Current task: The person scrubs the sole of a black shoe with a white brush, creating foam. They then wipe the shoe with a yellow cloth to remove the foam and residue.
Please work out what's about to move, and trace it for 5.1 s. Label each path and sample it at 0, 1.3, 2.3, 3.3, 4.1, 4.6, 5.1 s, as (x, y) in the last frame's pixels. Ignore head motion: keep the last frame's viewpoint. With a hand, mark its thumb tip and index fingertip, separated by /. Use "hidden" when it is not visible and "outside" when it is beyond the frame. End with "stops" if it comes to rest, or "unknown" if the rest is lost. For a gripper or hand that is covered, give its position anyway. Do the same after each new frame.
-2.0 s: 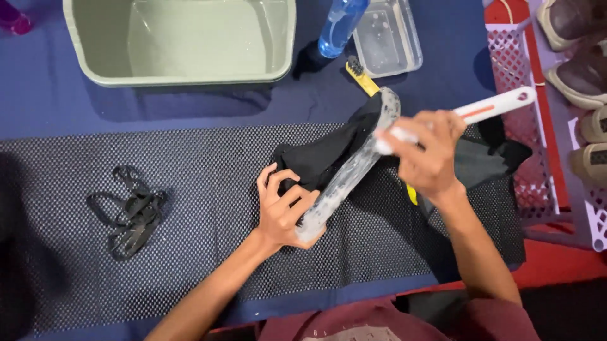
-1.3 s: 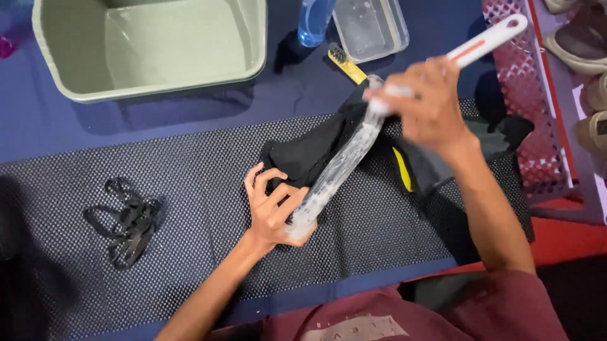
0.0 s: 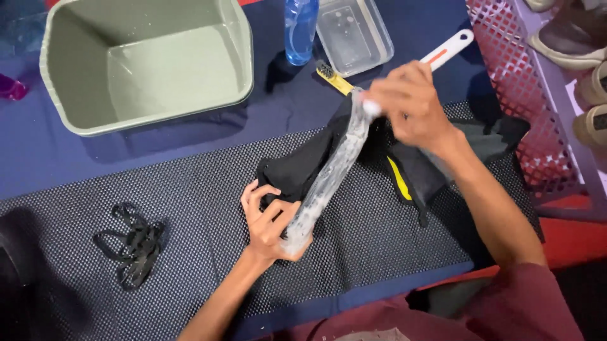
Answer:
white brush with orange stripe: (419, 69) (423, 51) (430, 79) (431, 91) (420, 122) (385, 173) (402, 163)
right hand: (389, 93)/(364, 96) (381, 81)/(358, 85) (388, 114)/(346, 124) (381, 116)/(361, 115) (357, 148)/(343, 151) (321, 207)/(308, 211) (332, 184)/(328, 182)

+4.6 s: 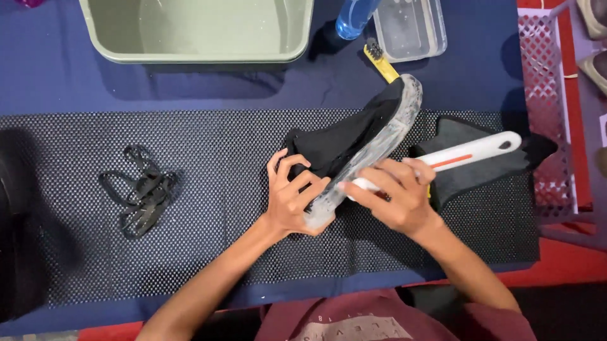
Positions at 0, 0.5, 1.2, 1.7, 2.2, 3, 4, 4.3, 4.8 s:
white brush with orange stripe: (434, 163) (455, 157) (394, 174) (422, 160) (491, 104) (460, 32) (427, 40) stops
right hand: (362, 186)/(344, 187) (375, 164)/(370, 162) (312, 217)/(308, 214) (339, 185)/(331, 190) (432, 116)/(406, 113) (443, 43)/(467, 19) (463, 104)/(474, 77) (467, 163)/(476, 132) (485, 164)/(482, 158)

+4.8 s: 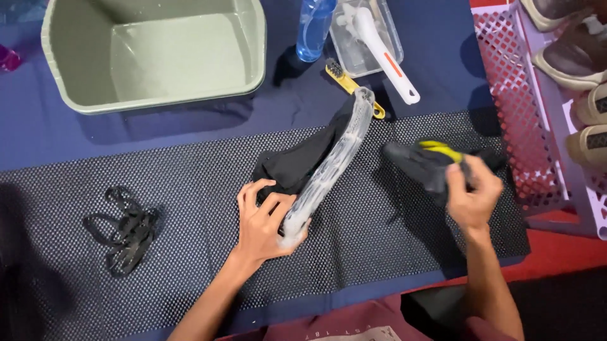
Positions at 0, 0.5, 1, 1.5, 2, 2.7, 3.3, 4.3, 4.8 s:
yellow and gray cloth: (438, 167) (426, 134) (413, 128) (378, 128) (367, 138) (367, 187) (359, 175) (343, 205) (348, 206)
right hand: (455, 165)/(452, 159) (438, 128)/(449, 104) (442, 100)/(442, 82) (371, 87)/(348, 72) (362, 142)/(340, 131) (403, 158)/(376, 146) (342, 198)/(320, 177) (312, 251)/(289, 252) (316, 250)/(299, 256)

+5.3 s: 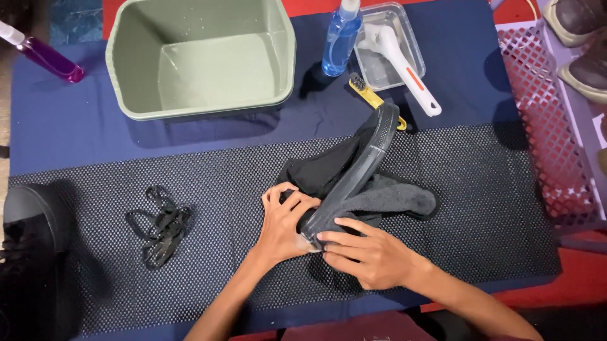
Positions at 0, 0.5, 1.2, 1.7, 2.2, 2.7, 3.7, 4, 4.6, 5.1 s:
yellow and gray cloth: (370, 208) (436, 223) (434, 191) (401, 201) (396, 200) (386, 212) (351, 236) (354, 232) (359, 233) (360, 231)
left hand: (330, 240)/(318, 204) (334, 241)/(316, 204) (335, 239)/(317, 203) (335, 235)/(316, 202) (335, 236)/(316, 203) (331, 236)/(317, 203) (317, 236)/(316, 201) (309, 215)/(319, 198) (320, 246)/(314, 202) (324, 236)/(317, 199)
right hand: (344, 254)/(327, 257) (513, 208)/(499, 191) (399, 238)/(384, 213) (397, 206)/(393, 173) (395, 216)/(399, 216) (393, 191)/(401, 179) (329, 270)/(314, 265) (298, 248)/(303, 247) (334, 212)/(336, 213) (309, 254)/(309, 257)

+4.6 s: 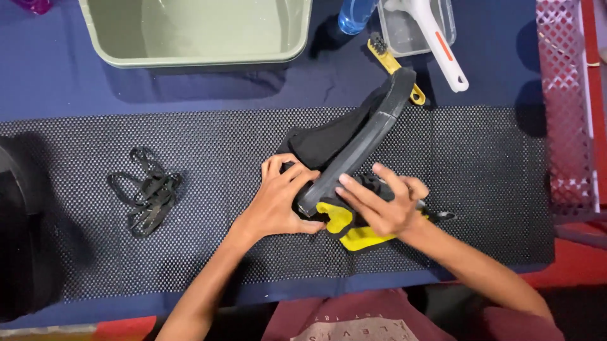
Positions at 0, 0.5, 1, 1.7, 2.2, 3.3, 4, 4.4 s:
black canvas shoe: (350, 142) (349, 142) (351, 144) (347, 148) (347, 147) (367, 158) stops
yellow and gray cloth: (370, 216) (372, 214) (380, 211) (410, 171) (420, 170) (448, 151) (445, 159) (428, 171)
left hand: (323, 224)/(320, 177) (328, 214)/(323, 174) (335, 220)/(325, 175) (335, 209)/(327, 179) (334, 209)/(325, 178) (316, 211)/(340, 195) (319, 212)/(343, 199) (319, 212)/(344, 200)
right hand: (344, 191)/(345, 192) (314, 235)/(315, 238) (349, 191)/(339, 183) (421, 129)/(392, 119) (464, 147)/(435, 126) (487, 98)/(466, 87) (482, 118)/(458, 107) (451, 150)/(432, 146)

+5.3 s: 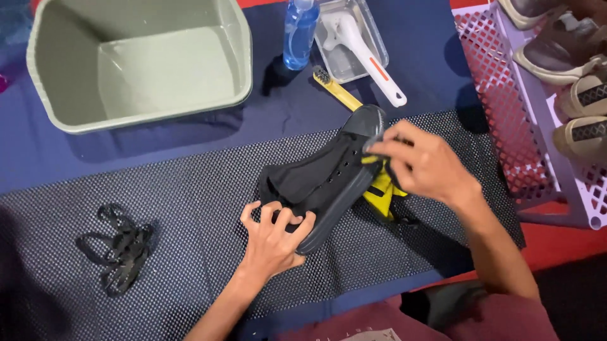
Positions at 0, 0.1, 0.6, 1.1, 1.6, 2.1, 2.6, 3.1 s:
yellow and gray cloth: (383, 183) (382, 182) (385, 180) (383, 187) (382, 190) (374, 189) (369, 189) (364, 184)
left hand: (291, 239)/(310, 220) (289, 238)/(308, 220) (291, 235)/(309, 218) (292, 230)/(309, 218) (293, 229)/(308, 218) (296, 231)/(306, 214) (294, 230)/(309, 216) (293, 227)/(308, 217)
right hand: (397, 148)/(375, 146) (398, 150)/(376, 153) (399, 145)/(380, 143) (403, 164)/(384, 163) (397, 168)/(373, 164) (383, 173)/(361, 163) (382, 166)/(358, 158) (378, 163)/(361, 159)

